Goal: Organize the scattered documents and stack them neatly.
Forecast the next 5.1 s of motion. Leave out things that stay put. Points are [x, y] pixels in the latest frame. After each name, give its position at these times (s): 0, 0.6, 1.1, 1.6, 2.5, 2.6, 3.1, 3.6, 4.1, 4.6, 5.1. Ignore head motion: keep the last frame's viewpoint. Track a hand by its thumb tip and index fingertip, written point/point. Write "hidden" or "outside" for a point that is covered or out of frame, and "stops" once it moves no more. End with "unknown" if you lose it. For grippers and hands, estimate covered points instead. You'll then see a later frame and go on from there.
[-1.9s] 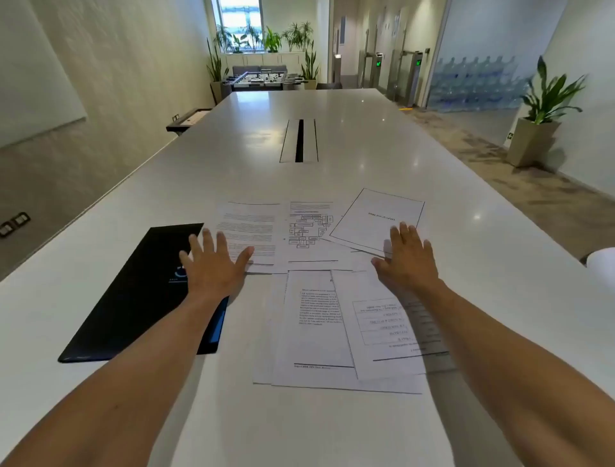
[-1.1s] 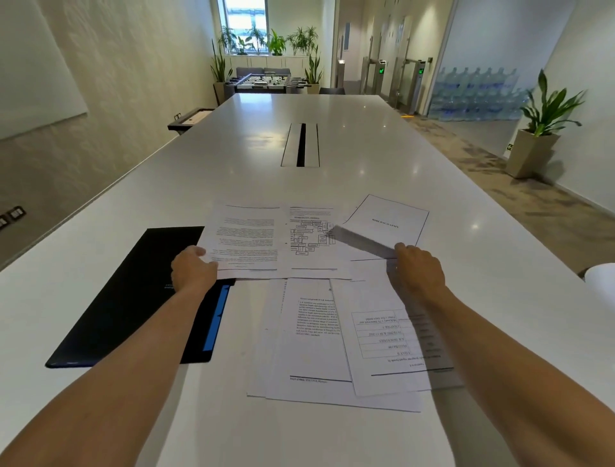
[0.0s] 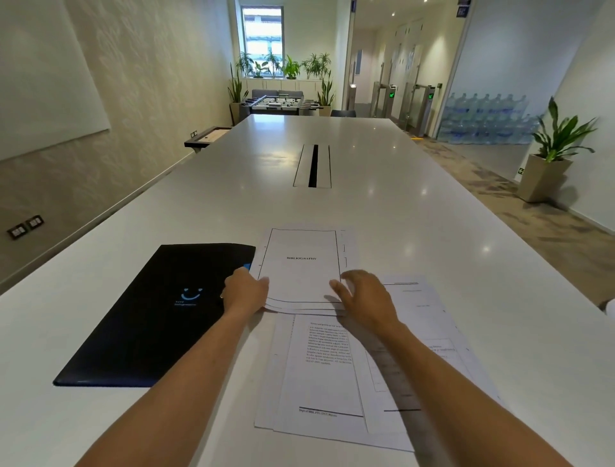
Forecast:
paper stack with bibliography cover sheet: [302, 267] [310, 264] [315, 257] [343, 239] [355, 254] [354, 254] [395, 289] [400, 325] [356, 327] [357, 317] [361, 257]
sheet with printed table: [428, 342] [428, 342] [428, 342] [428, 342] [428, 342] [428, 342] [428, 342] [410, 420] hidden hidden hidden
left hand: [265, 278]/[253, 279] [288, 276]/[276, 277] [287, 271]/[268, 254] [297, 272]/[288, 253] [319, 240]/[303, 221] [317, 241]/[303, 226] [296, 267]/[276, 264] [310, 292]/[276, 279] [324, 307]/[291, 300] [324, 312]/[305, 288] [318, 262]/[303, 235]
right hand: [333, 283]/[340, 276] [344, 289]/[353, 289] [343, 285]/[356, 277] [373, 259]/[374, 248] [383, 260]/[418, 234] [382, 263]/[402, 236] [430, 283]/[428, 274] [441, 322]/[446, 310] [403, 320]/[408, 314] [400, 313]/[411, 307] [398, 277]/[397, 259]

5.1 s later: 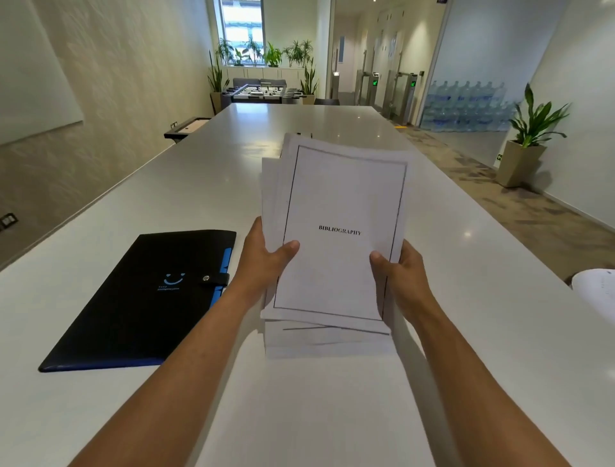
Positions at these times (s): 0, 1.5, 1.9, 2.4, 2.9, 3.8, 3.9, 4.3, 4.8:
paper stack with bibliography cover sheet: [338, 236] [326, 218] [334, 221] [322, 209] [341, 230] [321, 239] [321, 239] [330, 240] [318, 220]
left hand: [298, 241]/[283, 216] [293, 211]/[286, 210] [304, 242]/[296, 231] [316, 242]/[304, 235] [262, 227]/[257, 217] [273, 246]/[255, 229] [272, 245]/[256, 230] [265, 230]/[253, 215] [295, 232]/[292, 229]
right hand: [373, 253]/[373, 236] [369, 231]/[383, 209] [364, 266]/[369, 248] [357, 257]/[364, 240] [390, 248]/[396, 231] [368, 244]/[371, 234] [367, 244]/[370, 237] [379, 241]/[383, 235] [356, 254]/[360, 243]

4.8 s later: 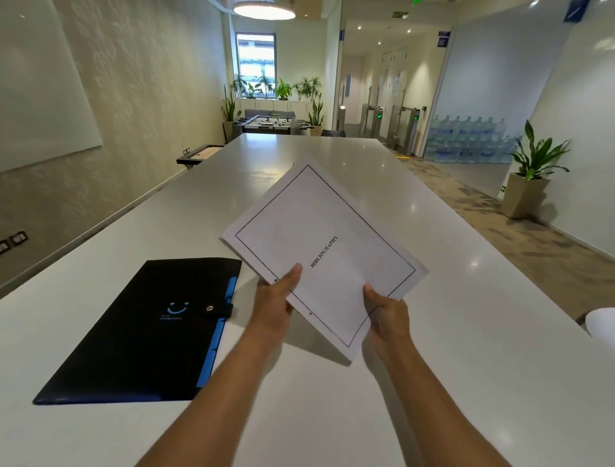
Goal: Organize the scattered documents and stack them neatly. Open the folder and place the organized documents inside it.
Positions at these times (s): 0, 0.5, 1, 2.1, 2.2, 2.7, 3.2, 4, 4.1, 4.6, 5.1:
paper stack with bibliography cover sheet: [324, 253] [319, 244] [322, 251] [317, 260] [315, 269] [308, 309] [308, 316] [299, 318] stops
left hand: [302, 266]/[298, 262] [285, 248]/[260, 245] [285, 236]/[279, 222] [284, 270]/[275, 259] [282, 272]/[267, 261] [273, 307]/[260, 291] [274, 319]/[269, 300] [223, 296]/[221, 291] [208, 301]/[203, 293] [197, 314]/[195, 299] [201, 319]/[197, 301]
right hand: [362, 289]/[366, 277] [347, 290]/[357, 281] [361, 262]/[373, 238] [354, 285]/[355, 274] [354, 289]/[354, 278] [349, 318]/[350, 296] [348, 327]/[358, 299] [317, 305]/[328, 279] [302, 303]/[316, 272] [205, 311]/[211, 315] [203, 318]/[206, 305]

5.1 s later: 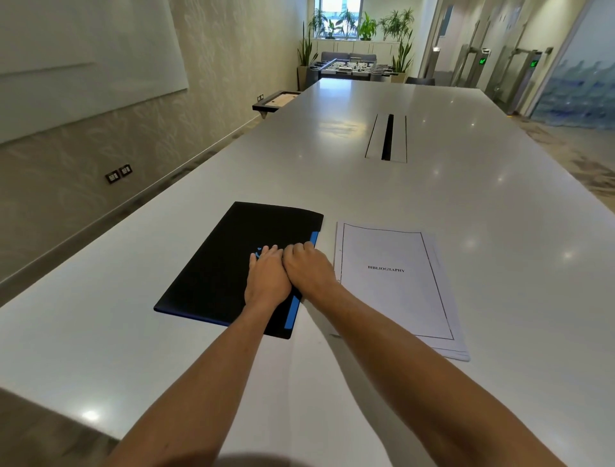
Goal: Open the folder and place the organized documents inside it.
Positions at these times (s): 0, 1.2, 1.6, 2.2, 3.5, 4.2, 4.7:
black folder with blue dividers: [246, 265] [254, 251] [263, 245] [261, 258] [266, 260] stops
left hand: [286, 265]/[283, 247] [306, 224]/[286, 209] [290, 239]/[275, 199] [298, 241]/[311, 210] [338, 279]/[314, 258] stops
right hand: [287, 264]/[291, 252] [342, 245]/[336, 234] [342, 242]/[337, 231] [367, 239]/[379, 229] [429, 267]/[440, 272] [430, 257]/[441, 268] [434, 284]/[433, 276]

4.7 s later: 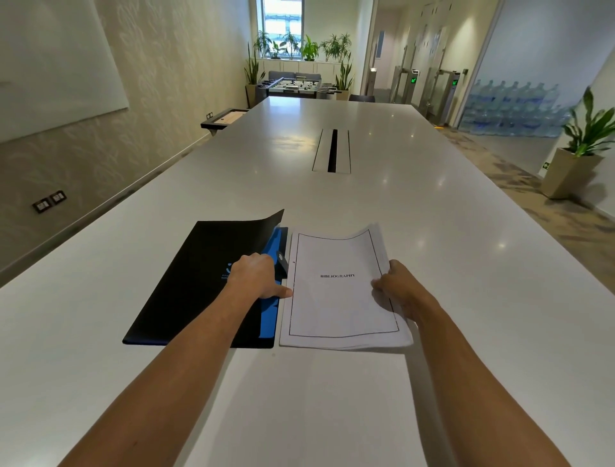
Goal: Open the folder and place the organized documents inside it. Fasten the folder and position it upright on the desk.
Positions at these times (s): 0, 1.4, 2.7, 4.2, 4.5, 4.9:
black folder with blue dividers: [214, 280] [266, 284] [307, 294] [310, 294] [311, 294] [320, 289]
paper stack with bibliography cover sheet: [339, 285] [334, 266] hidden hidden hidden hidden
left hand: [292, 291]/[263, 274] [311, 265]/[310, 252] [366, 283]/[365, 258] [331, 274]/[328, 262] [304, 275]/[278, 253] [278, 258]/[263, 249]
right hand: [377, 284]/[377, 277] [349, 263]/[354, 244] [370, 273]/[375, 265] [368, 290]/[369, 282] [359, 292]/[372, 292] [359, 290]/[368, 285]

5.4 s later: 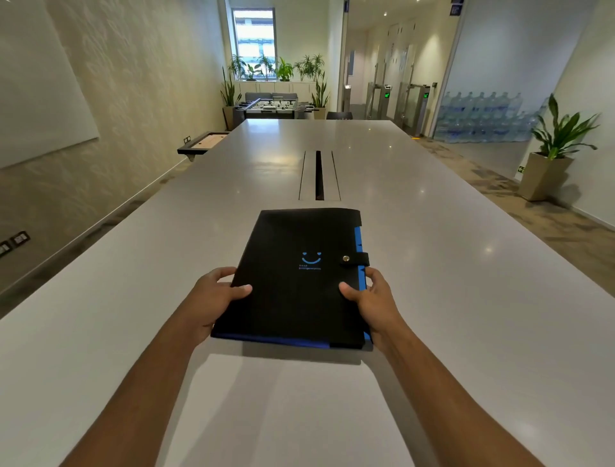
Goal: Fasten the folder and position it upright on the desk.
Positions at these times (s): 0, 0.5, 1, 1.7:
black folder with blue dividers: [300, 275] [262, 236] [260, 229] [255, 228]
left hand: [249, 286]/[243, 272] [224, 248]/[216, 234] [224, 237]/[220, 242] [238, 248]/[247, 239]
right hand: [338, 284]/[351, 269] [292, 243]/[305, 232] [272, 247]/[284, 241] [270, 250]/[279, 237]

